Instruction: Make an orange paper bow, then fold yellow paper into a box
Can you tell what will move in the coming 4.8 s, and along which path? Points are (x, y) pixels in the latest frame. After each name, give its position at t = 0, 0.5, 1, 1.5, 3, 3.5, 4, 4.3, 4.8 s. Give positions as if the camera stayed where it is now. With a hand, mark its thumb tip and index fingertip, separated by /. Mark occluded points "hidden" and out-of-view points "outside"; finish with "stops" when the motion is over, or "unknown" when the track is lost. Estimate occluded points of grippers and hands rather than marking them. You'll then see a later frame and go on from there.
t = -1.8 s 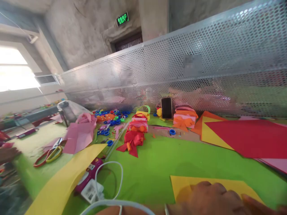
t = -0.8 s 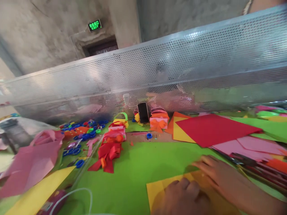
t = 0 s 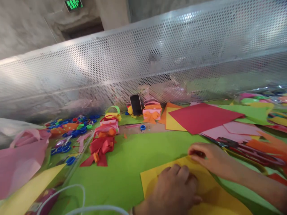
yellow paper sheet: (191, 188) (192, 202) (190, 200) (187, 199) (200, 211) (204, 213) (202, 207) (203, 209) (204, 211)
left hand: (204, 207)/(191, 185) (201, 201)/(193, 183) (201, 197)/(196, 173) (199, 195)/(196, 171) (210, 202)/(207, 180) (213, 204)/(210, 181) (214, 207)/(212, 184) (214, 205)/(212, 183) (211, 204)/(210, 181)
right hand: (193, 156)/(191, 159) (190, 151)/(194, 152) (188, 149)/(195, 151) (187, 145)/(190, 144) unknown

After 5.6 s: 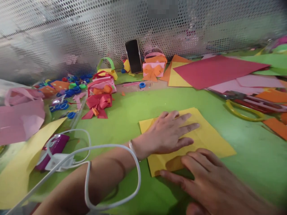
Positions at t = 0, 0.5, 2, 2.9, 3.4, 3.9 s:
yellow paper sheet: (186, 143) (183, 144) (179, 137) (176, 138) (175, 140) (175, 141)
left hand: (196, 144)/(198, 125) (194, 142)/(197, 124) (173, 185)/(160, 160) (153, 164)/(158, 159) (152, 157)/(155, 164) (150, 158)/(152, 167)
right hand: (178, 198)/(163, 168) (184, 186)/(172, 161) (230, 161)/(207, 154) (224, 161)/(199, 158) (211, 154)/(210, 160) (208, 156)/(210, 158)

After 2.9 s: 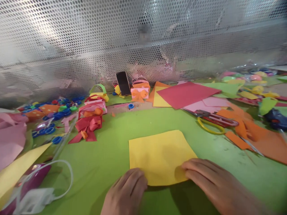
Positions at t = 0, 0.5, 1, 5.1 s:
yellow paper sheet: (161, 157) (161, 159) (162, 160) (170, 164)
left hand: (141, 187)/(147, 182) (141, 180)/(144, 188) (140, 182)/(142, 192) (142, 176)/(146, 179)
right hand: (202, 176)/(183, 176) (191, 170)/(192, 177) (192, 173)/(195, 175) unknown

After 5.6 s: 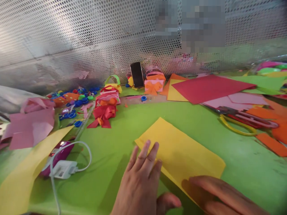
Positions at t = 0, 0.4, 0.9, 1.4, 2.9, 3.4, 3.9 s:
yellow paper sheet: (182, 156) (180, 151) (177, 147) (177, 146) (152, 159) (158, 159) (168, 158)
left hand: (185, 211)/(164, 166) outside/(178, 183) (181, 208)/(177, 180) (177, 195)/(177, 182) (185, 186)/(180, 182) (142, 196)/(144, 190) outside/(170, 187)

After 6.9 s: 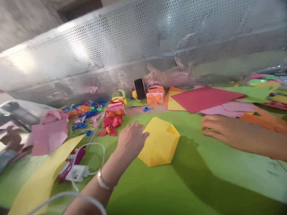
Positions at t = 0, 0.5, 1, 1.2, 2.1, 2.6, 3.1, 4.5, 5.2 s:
yellow paper sheet: (159, 142) (157, 147) (163, 130) (166, 117) (180, 146) (188, 150) (177, 141) (180, 151) (182, 155)
left hand: (147, 135)/(144, 136) (143, 138)/(143, 133) (144, 125)/(144, 128) (150, 133)/(159, 134) (168, 152)/(168, 159) (183, 177)/(184, 177) (162, 136)/(160, 131) (166, 146)/(167, 142) (170, 143)/(163, 151)
right hand: (199, 132)/(199, 135) (177, 139)/(172, 131) (185, 125)/(177, 121) (189, 124)/(181, 114) (197, 135)/(183, 118) (191, 117)/(192, 120) (199, 109)/(192, 114) (195, 120)/(192, 121) (171, 127)/(173, 129)

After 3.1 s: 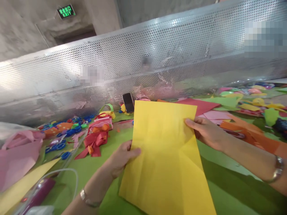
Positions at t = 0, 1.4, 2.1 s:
yellow paper sheet: (165, 158) (169, 170) (172, 175)
left hand: (149, 153)/(147, 147) (153, 165)/(156, 159) (158, 161)/(151, 172)
right hand: (181, 120)/(178, 126) (180, 133)/(180, 133) (158, 142)/(160, 144)

